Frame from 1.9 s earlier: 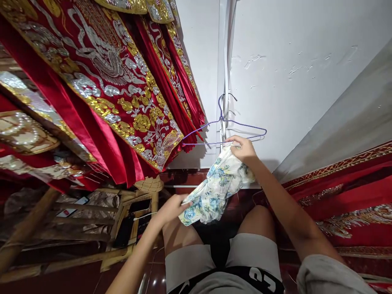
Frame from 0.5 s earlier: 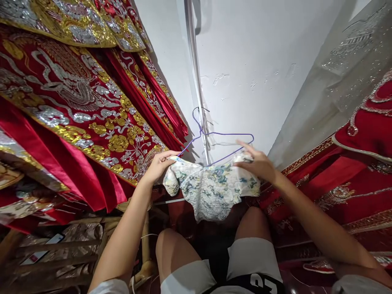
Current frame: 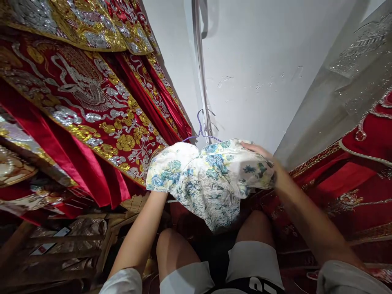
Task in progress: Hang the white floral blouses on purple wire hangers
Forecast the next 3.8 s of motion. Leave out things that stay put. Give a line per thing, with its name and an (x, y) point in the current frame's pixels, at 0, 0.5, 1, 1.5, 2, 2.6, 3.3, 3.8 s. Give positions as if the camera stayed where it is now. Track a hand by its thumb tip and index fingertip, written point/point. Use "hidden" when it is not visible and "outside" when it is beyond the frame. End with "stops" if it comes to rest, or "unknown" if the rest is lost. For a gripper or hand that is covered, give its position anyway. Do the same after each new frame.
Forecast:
white floral blouse: (211, 180) (207, 182) (216, 171) (172, 218) (201, 182) (201, 181) (199, 182) (198, 180)
purple wire hanger: (203, 139) (205, 139) (176, 152) (167, 186) (222, 141) (208, 142) stops
left hand: (176, 155)/(179, 156) (161, 154)/(173, 158) (180, 154)/(178, 161) (181, 152)/(189, 172) (166, 176)/(184, 179) (192, 200)/(188, 194) (194, 207)/(186, 200) (187, 204)/(176, 201)

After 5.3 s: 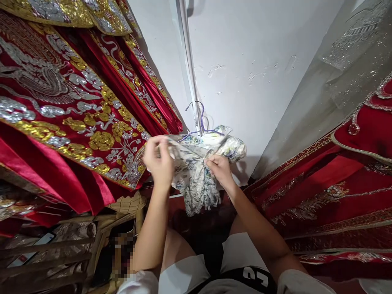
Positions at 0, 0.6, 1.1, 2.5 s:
white floral blouse: (199, 167) (213, 168) (211, 205) (209, 178)
purple wire hanger: (202, 136) (202, 136) (202, 136) (207, 142)
left hand: (164, 139)/(167, 141) (178, 178)/(178, 179) (208, 188)/(211, 187) (177, 153)/(183, 146)
right hand: (204, 160)/(209, 168) (218, 189)/(225, 197) (216, 176)/(195, 184) (239, 156)/(231, 143)

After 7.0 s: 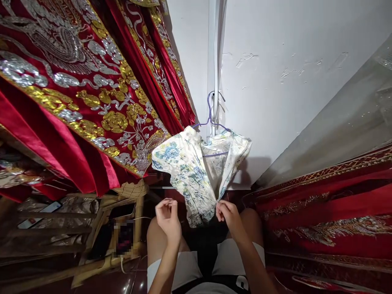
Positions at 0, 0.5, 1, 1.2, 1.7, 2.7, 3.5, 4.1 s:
white floral blouse: (199, 173) (216, 166) (205, 172) (205, 172) (205, 157) (220, 207) (209, 210) (206, 191)
left hand: (177, 201)/(172, 202) (210, 206)/(211, 209) (207, 202)/(207, 204) (199, 170)/(203, 160) (153, 138)/(156, 141) (212, 195)/(212, 199) (193, 206)/(190, 216) (174, 178)/(175, 179)
right hand: (214, 202)/(218, 215) (213, 195)/(215, 207) (213, 144)/(208, 152) (212, 150)/(207, 159) (210, 175)/(212, 185) (217, 191)/(214, 197) (205, 195)/(205, 196) (231, 163)/(220, 157)

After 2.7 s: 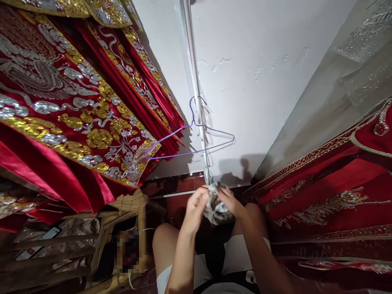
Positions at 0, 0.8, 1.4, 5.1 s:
white floral blouse: (216, 206) (205, 210) (202, 193) (198, 169)
purple wire hanger: (194, 137) (194, 137) (194, 137) (208, 125)
left hand: (206, 196)/(208, 200) (191, 209)/(189, 220) (169, 185)/(171, 186) (174, 179)/(177, 175)
right hand: (212, 191)/(211, 197) (199, 196)/(200, 197) (223, 162)/(211, 157) (232, 150)/(231, 135)

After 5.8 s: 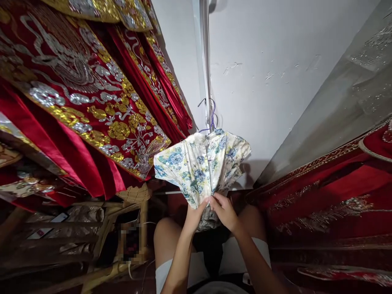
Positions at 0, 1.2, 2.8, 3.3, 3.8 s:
white floral blouse: (203, 170) (212, 166) (214, 194) (207, 212) (201, 195)
left hand: (208, 201)/(204, 192) (218, 193)/(221, 195) (230, 204)/(232, 209) (202, 197)/(197, 201) (174, 199)/(168, 198)
right hand: (209, 200)/(214, 211) (219, 144)/(215, 151) (223, 176)/(219, 189) (205, 193)/(209, 196) (225, 159)/(216, 152)

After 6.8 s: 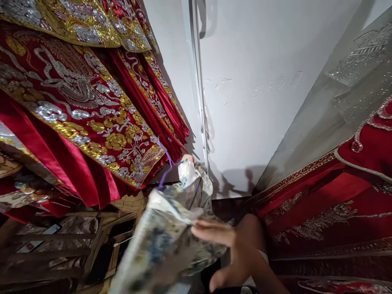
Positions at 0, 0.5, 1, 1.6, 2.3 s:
white floral blouse: (171, 229) (191, 204) (200, 192) (210, 174) (205, 171)
right hand: (210, 290)/(192, 226) (237, 221)/(224, 216) (208, 211)/(210, 227) (207, 206)/(204, 219) (203, 157)/(198, 170)

